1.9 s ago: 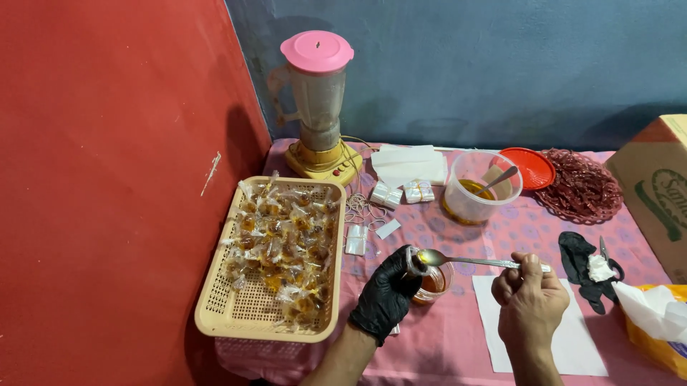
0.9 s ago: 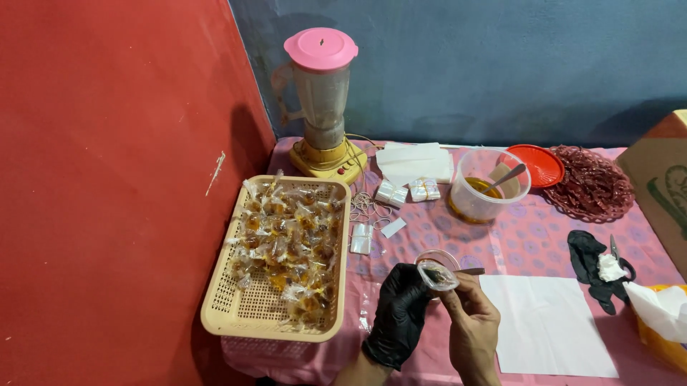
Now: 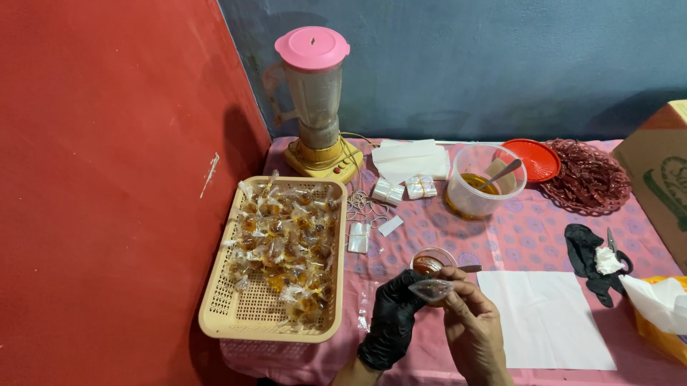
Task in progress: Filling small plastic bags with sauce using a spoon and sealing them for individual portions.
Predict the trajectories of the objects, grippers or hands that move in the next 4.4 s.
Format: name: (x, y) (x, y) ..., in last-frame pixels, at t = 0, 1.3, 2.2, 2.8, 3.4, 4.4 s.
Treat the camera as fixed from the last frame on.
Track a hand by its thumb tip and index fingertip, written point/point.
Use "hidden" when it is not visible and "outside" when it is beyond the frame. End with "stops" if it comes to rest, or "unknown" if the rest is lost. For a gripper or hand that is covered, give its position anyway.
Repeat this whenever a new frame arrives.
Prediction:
small clear plastic bag: (432, 291) (448, 290) (424, 288) (428, 284) (422, 280) (392, 281)
left hand: (436, 291)/(438, 278) (437, 306)/(430, 281) (427, 293)/(418, 269) (418, 293)/(411, 269) (414, 292)/(406, 271) (401, 293)/(412, 250)
right hand: (448, 295)/(443, 286) (452, 291)/(447, 281) (439, 291)/(434, 283) (451, 287)/(451, 273) (437, 289)/(439, 249) (399, 274)/(391, 280)

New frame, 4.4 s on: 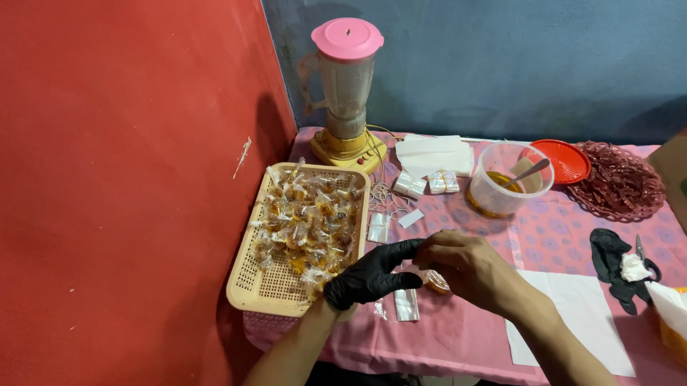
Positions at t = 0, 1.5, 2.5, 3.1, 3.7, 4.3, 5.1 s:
small clear plastic bag: (414, 268) (418, 273) (414, 243) (423, 254) (411, 306) (434, 302) (419, 272)
left hand: (422, 280)/(435, 241) (410, 273)/(438, 277) (417, 238)/(430, 249) (423, 241)/(432, 254) (433, 290)/(430, 310) (428, 286)/(430, 287) (418, 262)/(418, 273)
right hand: (422, 261)/(413, 266) (457, 232)/(445, 219) (412, 268)/(430, 247) (437, 249)/(424, 262) (440, 300)/(434, 292) (449, 285)/(444, 274) (418, 279)/(415, 276)

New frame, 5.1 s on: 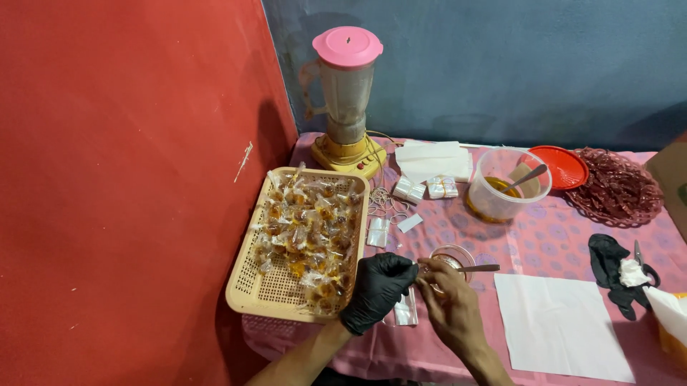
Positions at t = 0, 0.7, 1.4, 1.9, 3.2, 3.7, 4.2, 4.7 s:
small clear plastic bag: (419, 276) (426, 310) (415, 314) (413, 311) (408, 311) (415, 319) (411, 316) (393, 289)
left hand: (418, 266)/(418, 276) (424, 301)/(427, 290) (418, 296)/(419, 295) (409, 292)/(418, 293) (409, 291)/(409, 294) (414, 304)/(426, 299) (426, 296)/(424, 289) (390, 272)/(389, 270)
right hand: (418, 282)/(415, 280) (425, 291)/(427, 299) (425, 307)/(430, 292) (419, 307)/(432, 268) (417, 304)/(414, 292) (421, 299)/(419, 302) (428, 291)/(426, 298) (395, 301)/(395, 284)

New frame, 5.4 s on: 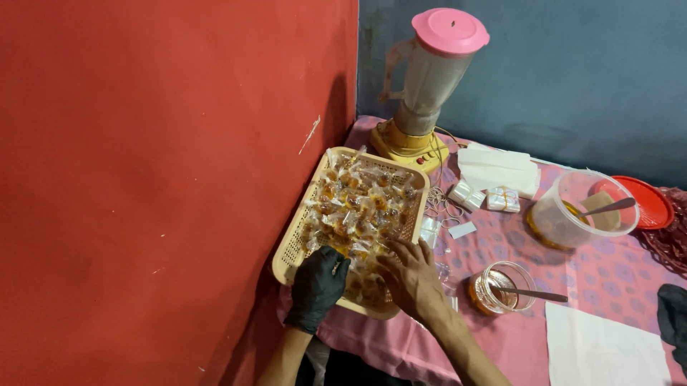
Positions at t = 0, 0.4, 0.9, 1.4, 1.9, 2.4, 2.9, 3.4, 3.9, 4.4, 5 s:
small clear plastic bag: hidden (431, 297) (431, 297) (431, 297) (431, 297) (458, 320) (490, 348) (493, 335) (488, 338) (474, 320) (467, 330)
left hand: (348, 260)/(340, 262) (355, 259)/(345, 263) (356, 261)/(348, 267) (359, 258)/(347, 268) (356, 260)/(343, 273) (361, 256)/(358, 258) (488, 355)/(490, 340) (486, 333)/(485, 319) (509, 355)/(499, 343) (469, 324)/(472, 324) (462, 332)/(460, 323)
right hand: (380, 274)/(377, 259) (456, 325)/(460, 313) (443, 325)/(454, 313) (452, 321)/(451, 311) (433, 288)/(433, 254) (457, 307)/(462, 316) (508, 367)/(495, 350) (526, 352)/(512, 342) (494, 346)/(478, 337) (490, 352)/(486, 352) (484, 339)/(479, 354)

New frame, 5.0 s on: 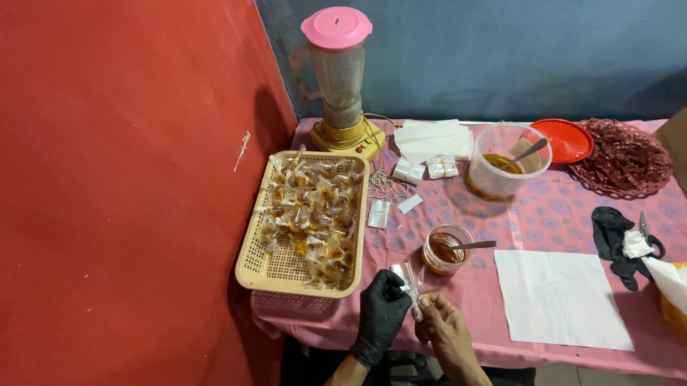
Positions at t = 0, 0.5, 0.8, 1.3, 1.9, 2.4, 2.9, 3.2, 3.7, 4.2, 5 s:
long metal spoon: (469, 246) (469, 246) (469, 246) (469, 246) (469, 246) (469, 246) (469, 246) (469, 246) (461, 245) (463, 255) (486, 255)
small clear plastic bag: (413, 294) (415, 297) (414, 296) (420, 294) (417, 289) (430, 302) (430, 299) (425, 293) (410, 280) (407, 277) (413, 264)
left hand: (407, 296)/(402, 289) (408, 299)/(401, 288) (405, 302)/(397, 291) (412, 307)/(405, 294) (415, 296)/(416, 300) (414, 286)/(418, 287) (421, 289)/(430, 286) (420, 303)/(424, 284) (396, 273)/(406, 265) (399, 274)/(406, 260) (398, 261)/(407, 252)
right hand: (422, 298)/(421, 312) (421, 298)/(424, 294) (419, 305)/(422, 295) (422, 292)/(434, 283) (423, 300)/(419, 297) (421, 300)/(418, 290) (423, 303)/(423, 294) (439, 297)/(436, 295) (475, 241)/(468, 237) (480, 244)/(471, 247) (523, 241)/(504, 248)

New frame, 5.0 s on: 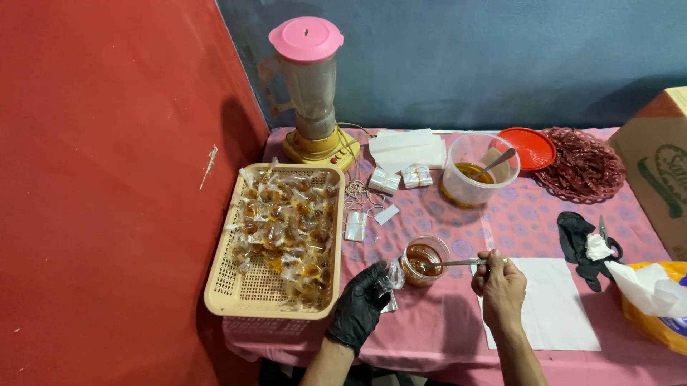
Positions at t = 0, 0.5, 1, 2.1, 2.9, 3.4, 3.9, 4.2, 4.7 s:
long metal spoon: (462, 263) (470, 257) (475, 256) (476, 251) (462, 256) (486, 245) (502, 232) (502, 235) (502, 238)
small clear plastic bag: (392, 276) (393, 266) (400, 256) (402, 249) (390, 247) (400, 247) (420, 247) stops
left hand: (377, 273)/(385, 263) (378, 263)/(386, 254) (383, 252)/(389, 245) (388, 249)/(395, 241) (380, 249)/(385, 241) (391, 250)/(398, 241) (426, 263)/(422, 242) (411, 250)/(419, 241) (412, 250)/(420, 241)
right hand: (496, 249)/(479, 256) (511, 249)/(493, 254) (521, 248)/(502, 252) (529, 243)/(506, 248) (508, 246)/(491, 250) (537, 234)/(520, 240) (567, 215)/(540, 223) (566, 218)/(536, 225) (567, 228)/(539, 230)

